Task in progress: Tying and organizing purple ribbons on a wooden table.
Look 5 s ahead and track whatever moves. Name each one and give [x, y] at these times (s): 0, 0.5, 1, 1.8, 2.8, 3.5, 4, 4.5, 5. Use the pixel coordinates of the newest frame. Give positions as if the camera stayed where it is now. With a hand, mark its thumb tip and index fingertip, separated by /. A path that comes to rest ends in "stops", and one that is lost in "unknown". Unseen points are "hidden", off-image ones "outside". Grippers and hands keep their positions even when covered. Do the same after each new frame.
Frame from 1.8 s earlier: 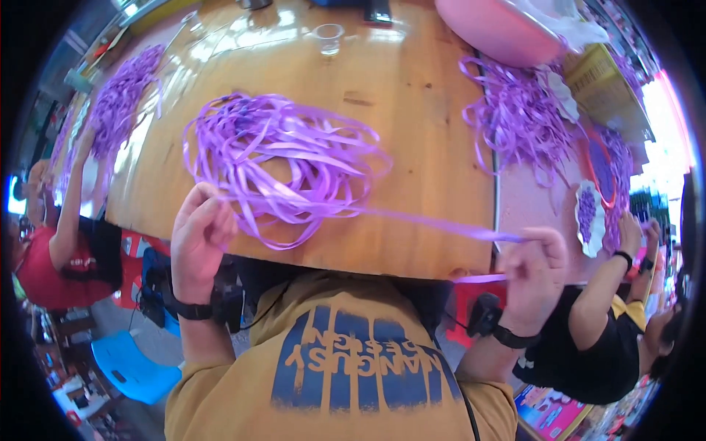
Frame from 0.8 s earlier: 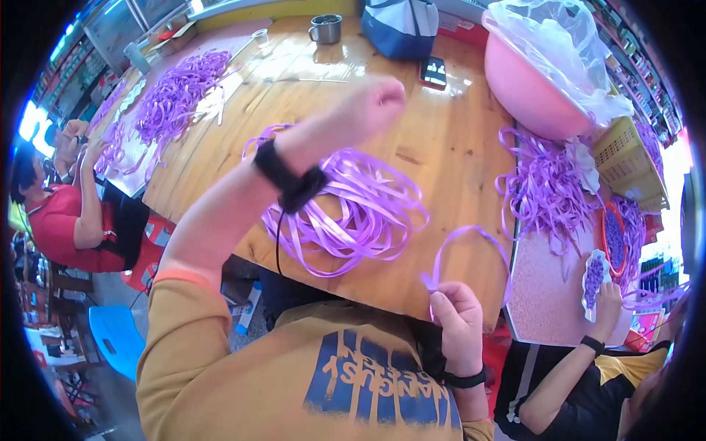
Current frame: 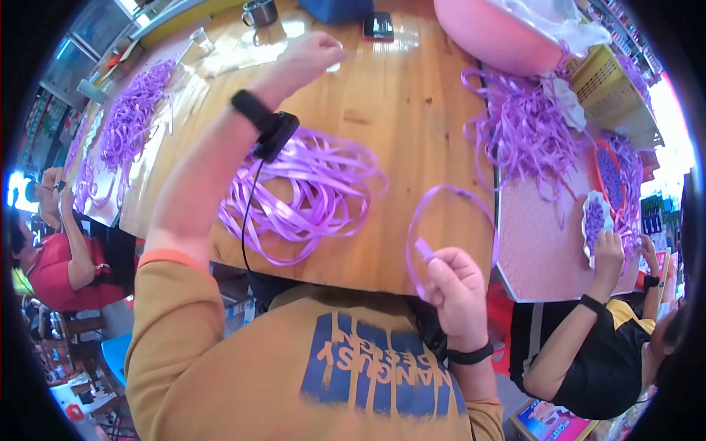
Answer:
purple satin ribbon: [461, 192] [446, 198] [429, 197] [441, 195] stops
left hand: [343, 56]/[339, 55] [381, 290]/[387, 271] [364, 288]/[368, 277] [365, 272]/[365, 270] [364, 293]/[367, 295] [367, 293]/[372, 287] [374, 286]/[384, 284] [358, 289]/[361, 287] [340, 288]/[351, 285]
right hand: [435, 261]/[432, 262] [410, 289]/[407, 279] [381, 296]/[385, 285] [383, 284]/[384, 277] [381, 301]/[381, 294] [383, 299]/[384, 286] [396, 289]/[395, 286] [374, 297]/[380, 289] [378, 300]/[382, 298]

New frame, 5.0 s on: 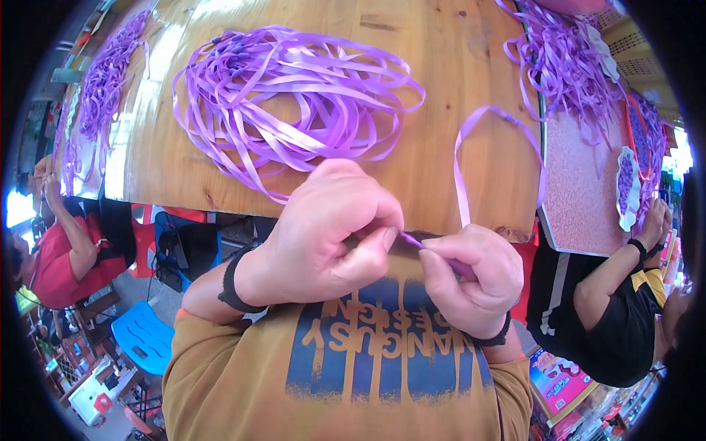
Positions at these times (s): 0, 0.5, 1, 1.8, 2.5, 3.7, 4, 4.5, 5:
purple satin ribbon: [504, 115] [512, 126] [484, 239] [438, 184] [397, 180] [454, 188] [467, 186] [462, 188] [451, 197]
left hand: [372, 235]/[388, 231] [372, 256]/[382, 246] [391, 250]/[401, 246] [308, 220]/[310, 213] [341, 222]/[341, 224] [374, 217]/[374, 209] [382, 221]/[375, 217] [388, 242]/[385, 235] [391, 234]/[397, 233]
right hand: [424, 251]/[432, 249] [406, 271]/[405, 268] [634, 244]/[624, 238] [603, 172]/[621, 154] [415, 192]/[414, 143] [381, 232]/[384, 220] [390, 226]/[395, 204] [402, 245]/[407, 229] [402, 248]/[403, 237]

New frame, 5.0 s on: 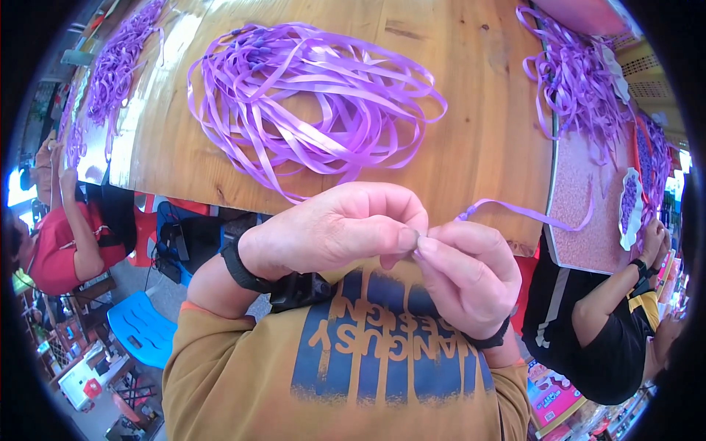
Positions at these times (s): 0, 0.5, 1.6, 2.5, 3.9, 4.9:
purple satin ribbon: [471, 209] [473, 206] [471, 211] [459, 217] [451, 248] [357, 150]
left hand: [412, 242]/[416, 241] [412, 247]/[415, 231] [417, 247]/[421, 242] [374, 240]/[383, 236] [388, 224]/[408, 185] [121, 153]/[129, 141]
right hand: [419, 256]/[424, 247] [422, 249]/[430, 242] [436, 247]/[445, 237] [416, 265]/[423, 264] [479, 251]/[485, 235] [619, 232]/[616, 222]

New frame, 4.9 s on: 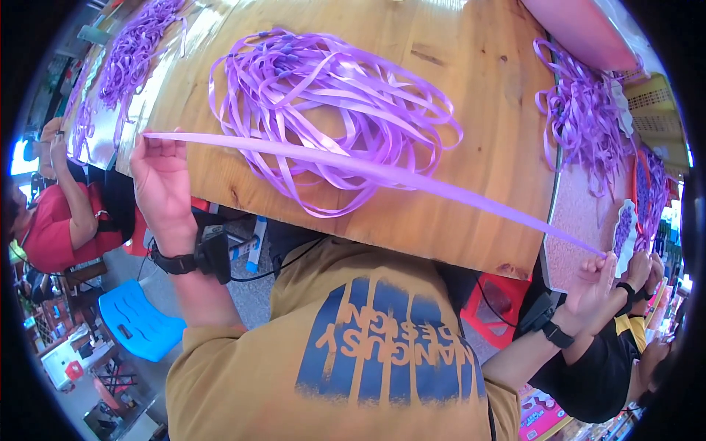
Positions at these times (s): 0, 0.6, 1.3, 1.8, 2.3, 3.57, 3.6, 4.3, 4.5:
purple satin ribbon: [381, 172] [381, 196] [373, 216] [383, 219] [388, 212] [464, 262] [464, 261] [451, 262] [444, 268]
left hand: [136, 142]/[145, 131] [135, 140]/[142, 117] [139, 156]/[137, 159] [140, 155]/[142, 144] [149, 147]/[153, 138] [448, 265]/[462, 251] [448, 264]/[462, 251] [435, 271]/[434, 258] [429, 276]/[430, 263]
right hand: [611, 262]/[608, 252] [610, 268]/[610, 257] [612, 284]/[613, 278] [608, 280]/[601, 293] [606, 276]/[596, 291] [480, 270]/[479, 256] [478, 267]/[479, 255] [460, 274]/[462, 257] [452, 278]/[460, 266]

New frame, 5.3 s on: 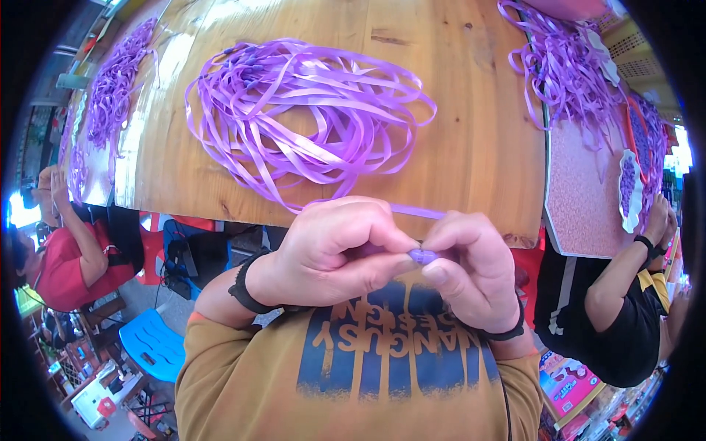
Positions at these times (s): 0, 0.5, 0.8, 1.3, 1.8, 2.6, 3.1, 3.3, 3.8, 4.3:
purple satin ribbon: [417, 212] [417, 212] [401, 210] [396, 209] [440, 217] [428, 217] [415, 213] [398, 216] hidden hidden
left hand: [406, 266]/[404, 252] [404, 267]/[405, 256] [406, 272]/[410, 267] [404, 274]/[414, 262] [419, 266]/[424, 247] [422, 264]/[434, 245] [365, 219]/[371, 192] [342, 213]/[342, 184] [198, 77]/[192, 67] [489, 154]/[492, 129]
right hand: [424, 267]/[428, 248] [414, 269]/[423, 262] [415, 285]/[430, 275] [418, 271]/[425, 271] [435, 256]/[433, 261] [441, 253]/[429, 268] [472, 244]/[446, 268] [454, 252]/[435, 273] [467, 221]/[472, 170] [497, 240]/[489, 226]

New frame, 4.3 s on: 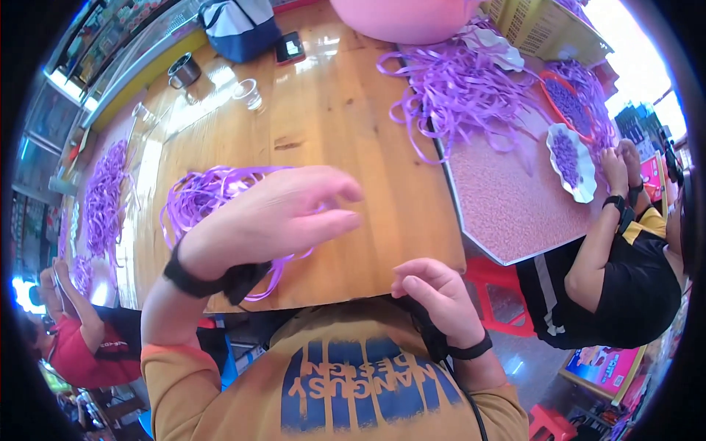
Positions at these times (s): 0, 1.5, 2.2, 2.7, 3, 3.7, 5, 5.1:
purple satin ribbon: hidden [338, 282] [351, 244] [365, 234] [394, 215] [405, 204] [345, 255] [359, 246]
left hand: [344, 223]/[353, 198] [266, 327]/[292, 317] [219, 305]/[223, 299] [282, 281]/[282, 272] [222, 102]/[227, 103] [252, 96]/[244, 96] [306, 294]/[304, 284] [312, 289]/[306, 285]
right hand: [408, 281]/[399, 272] [306, 318]/[287, 280] [468, 198]/[465, 186] [291, 280]/[281, 260] [291, 189]/[290, 196] [297, 190]/[296, 200] [332, 292]/[327, 283] [337, 289]/[333, 283]

